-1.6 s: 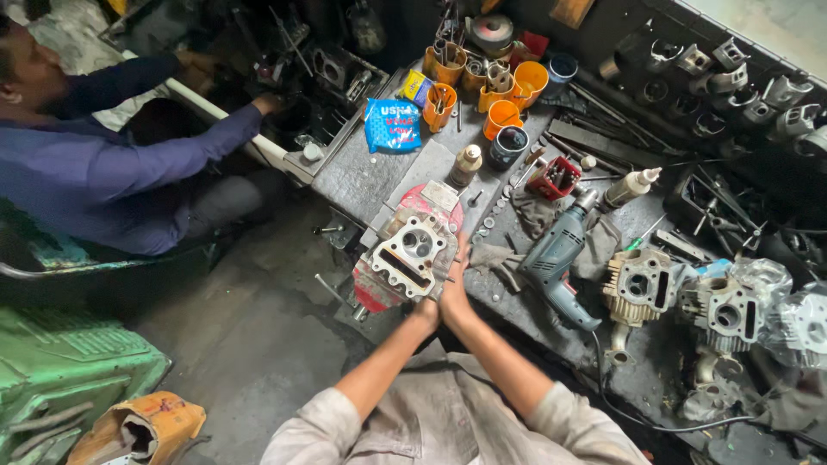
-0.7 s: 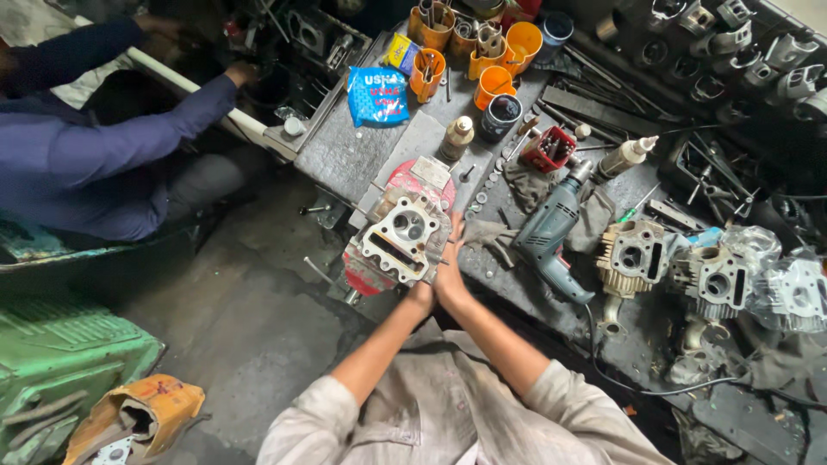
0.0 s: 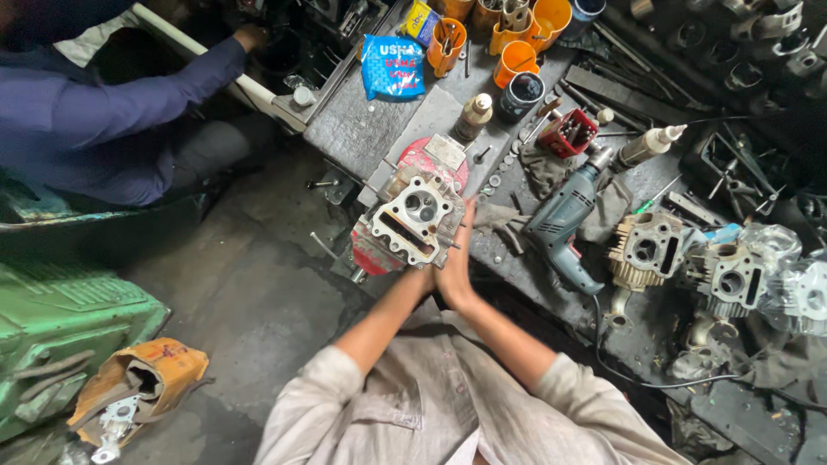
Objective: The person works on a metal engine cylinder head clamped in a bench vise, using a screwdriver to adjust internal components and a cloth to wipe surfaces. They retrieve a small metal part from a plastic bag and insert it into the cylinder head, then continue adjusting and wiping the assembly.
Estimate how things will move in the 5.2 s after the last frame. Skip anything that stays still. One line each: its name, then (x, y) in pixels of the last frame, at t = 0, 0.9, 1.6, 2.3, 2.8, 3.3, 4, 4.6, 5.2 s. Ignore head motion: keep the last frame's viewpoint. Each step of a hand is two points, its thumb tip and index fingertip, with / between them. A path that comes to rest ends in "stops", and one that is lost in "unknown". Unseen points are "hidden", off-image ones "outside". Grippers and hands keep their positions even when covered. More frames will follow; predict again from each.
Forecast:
right hand: (429, 233)/(469, 199) (438, 229)/(459, 197) (467, 188)/(495, 165) (434, 225)/(458, 196) (426, 210)/(466, 179) (450, 197)/(483, 171) (438, 227)/(465, 196) (452, 196)/(476, 169) (443, 228)/(469, 196)

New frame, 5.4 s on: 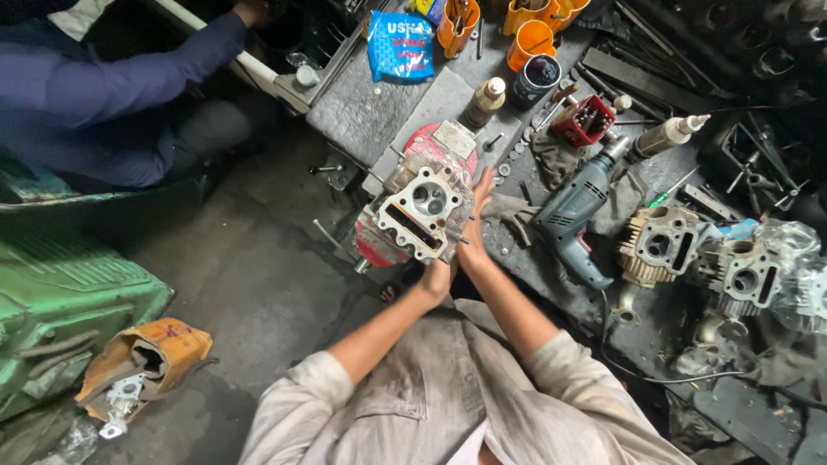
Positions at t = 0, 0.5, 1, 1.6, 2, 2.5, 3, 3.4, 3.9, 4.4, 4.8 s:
left hand: (435, 228)/(454, 212) (434, 229)/(453, 212) (435, 218)/(455, 201) (437, 206)/(461, 189) (445, 203)/(470, 185) (441, 200)/(476, 187) (444, 215)/(467, 196) (451, 203)/(476, 180) (443, 215)/(466, 199) stops
right hand: (448, 193)/(486, 167) (448, 198)/(489, 168) (464, 189)/(496, 167) (449, 203)/(469, 178) (446, 206)/(476, 176) (446, 205)/(478, 175) (456, 192)/(491, 163) (449, 195)/(491, 167) (453, 184)/(493, 155) stops

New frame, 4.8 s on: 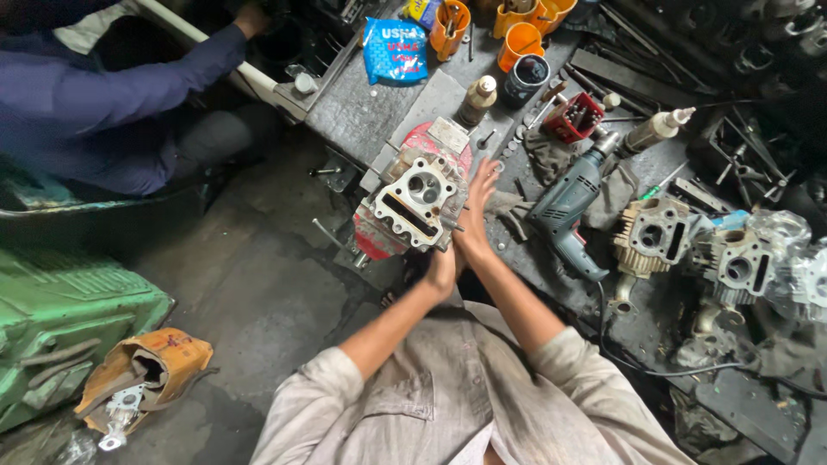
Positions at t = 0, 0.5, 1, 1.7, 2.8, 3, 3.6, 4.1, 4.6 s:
thin metal engine valve: (430, 195) (430, 195) (430, 195) hidden hidden hidden (358, 225) (388, 266) (493, 277)
grey cloth rag: (616, 196) (616, 196) (616, 196) (616, 196) (616, 196) (616, 196) (607, 193) (600, 190) (584, 218)
left hand: (440, 221)/(462, 206) (418, 260)/(426, 258) (422, 260)/(425, 257) (419, 201)/(422, 184) (414, 200)/(426, 178) (408, 200)/(422, 178) (340, 234)/(357, 192) (368, 271)/(384, 228) (484, 281)/(494, 250)
right hand: (451, 185)/(484, 159) (445, 237)/(443, 234) (450, 253)/(460, 263) (458, 216)/(444, 211) (445, 219)/(442, 207) (445, 221)/(439, 208) (583, 184)/(590, 169) (623, 167)/(626, 172) (613, 199)/(612, 205)

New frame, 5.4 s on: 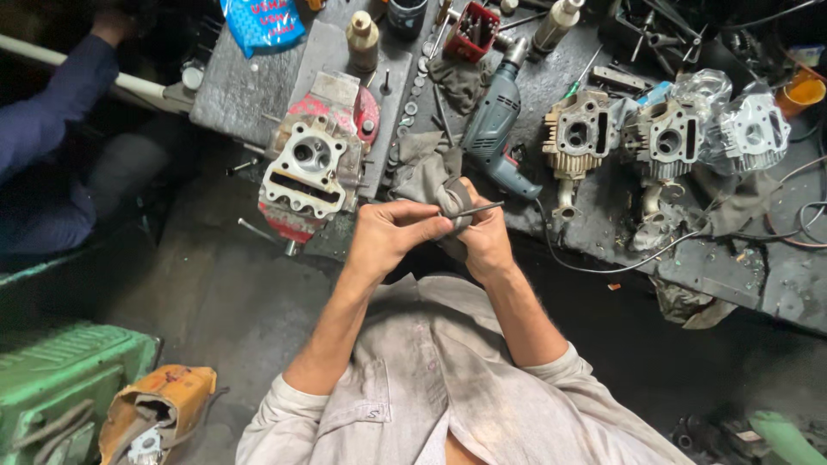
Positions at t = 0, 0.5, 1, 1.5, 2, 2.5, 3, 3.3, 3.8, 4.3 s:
thin metal engine valve: (468, 213) (445, 227) (462, 233) (458, 213) (454, 195) (535, 169) (473, 175) (457, 194) (453, 193) (431, 180)
grey cloth rag: (433, 178) (492, 183) (438, 256) (445, 254) (480, 201) (484, 174) (452, 160) (438, 161) (441, 165) (418, 154)
left hand: (446, 224)/(441, 211) (426, 246)/(417, 225) (445, 246)/(441, 219) (444, 253)/(443, 214) (457, 206)/(446, 201) (455, 206)/(441, 195) (459, 212)/(445, 197) (467, 201)/(457, 200) (450, 238)/(446, 235) (438, 203)/(424, 209)
right hand: (444, 223)/(448, 208) (509, 202)/(510, 176) (454, 245)/(439, 218) (451, 230)/(448, 234) (509, 176)/(505, 179) (523, 158)/(520, 160) (484, 154)/(483, 163) (459, 181)/(462, 186) (491, 145)/(460, 139) (449, 186)/(457, 146)

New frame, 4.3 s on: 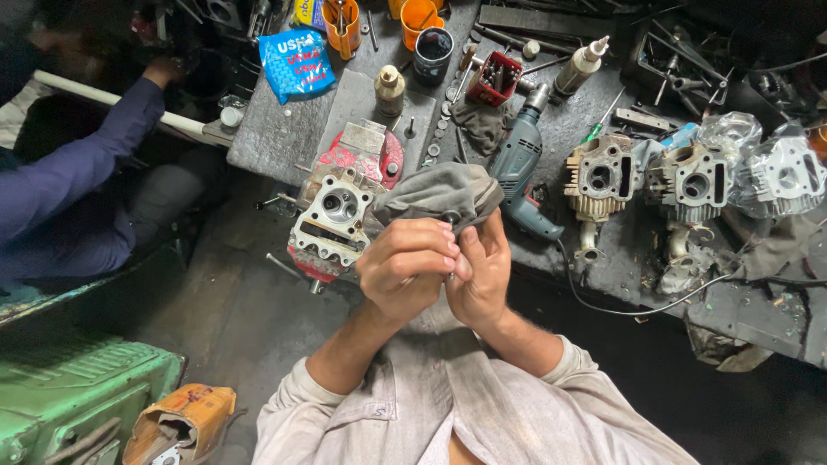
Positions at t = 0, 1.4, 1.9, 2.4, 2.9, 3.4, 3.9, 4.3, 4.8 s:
thin metal engine valve: (451, 225) (354, 141) stops
grey cloth rag: (438, 198) (450, 297) (478, 291) (367, 224) (380, 199) (363, 199) (373, 195) (365, 208) (369, 191)
left hand: (458, 248)/(446, 255) (435, 284)/(441, 250) (462, 304)/(438, 259) (427, 257)/(451, 246) (430, 286)/(429, 282) (394, 256)/(304, 226) stops
right hand: (467, 228)/(475, 190) (477, 283)/(475, 269) (472, 288)/(461, 262) (380, 262)/(361, 230) (405, 219)/(384, 208) (391, 222)/(371, 209) (408, 199)/(369, 205) (392, 219)/(384, 208) (403, 191)/(363, 201)

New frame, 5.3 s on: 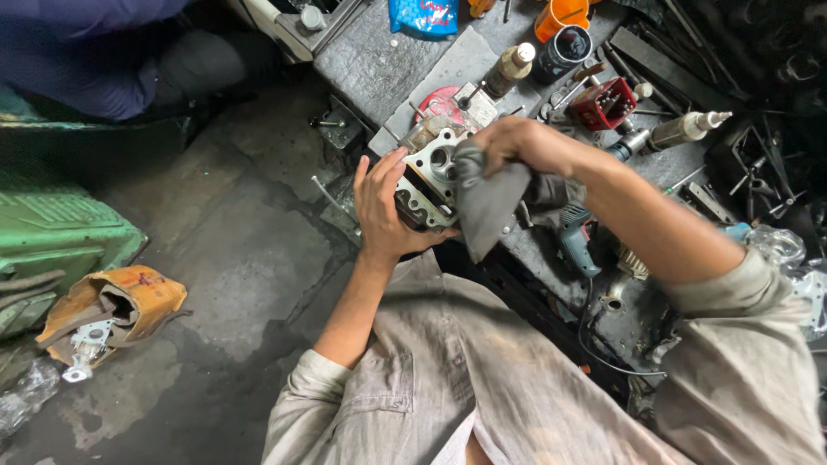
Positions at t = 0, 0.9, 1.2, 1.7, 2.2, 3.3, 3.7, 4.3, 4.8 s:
grey cloth rag: (486, 196) (492, 180) (474, 161) (546, 243) (462, 164) (485, 196) (491, 182) (489, 174) (466, 180)
right hand: (487, 166)/(470, 165) (517, 172)/(485, 164) (512, 180)/(465, 173) (535, 203)/(528, 200) (493, 182)/(462, 175) (473, 171)/(465, 172) (513, 198)/(495, 172) (511, 175)/(491, 154) (472, 183)/(450, 162)

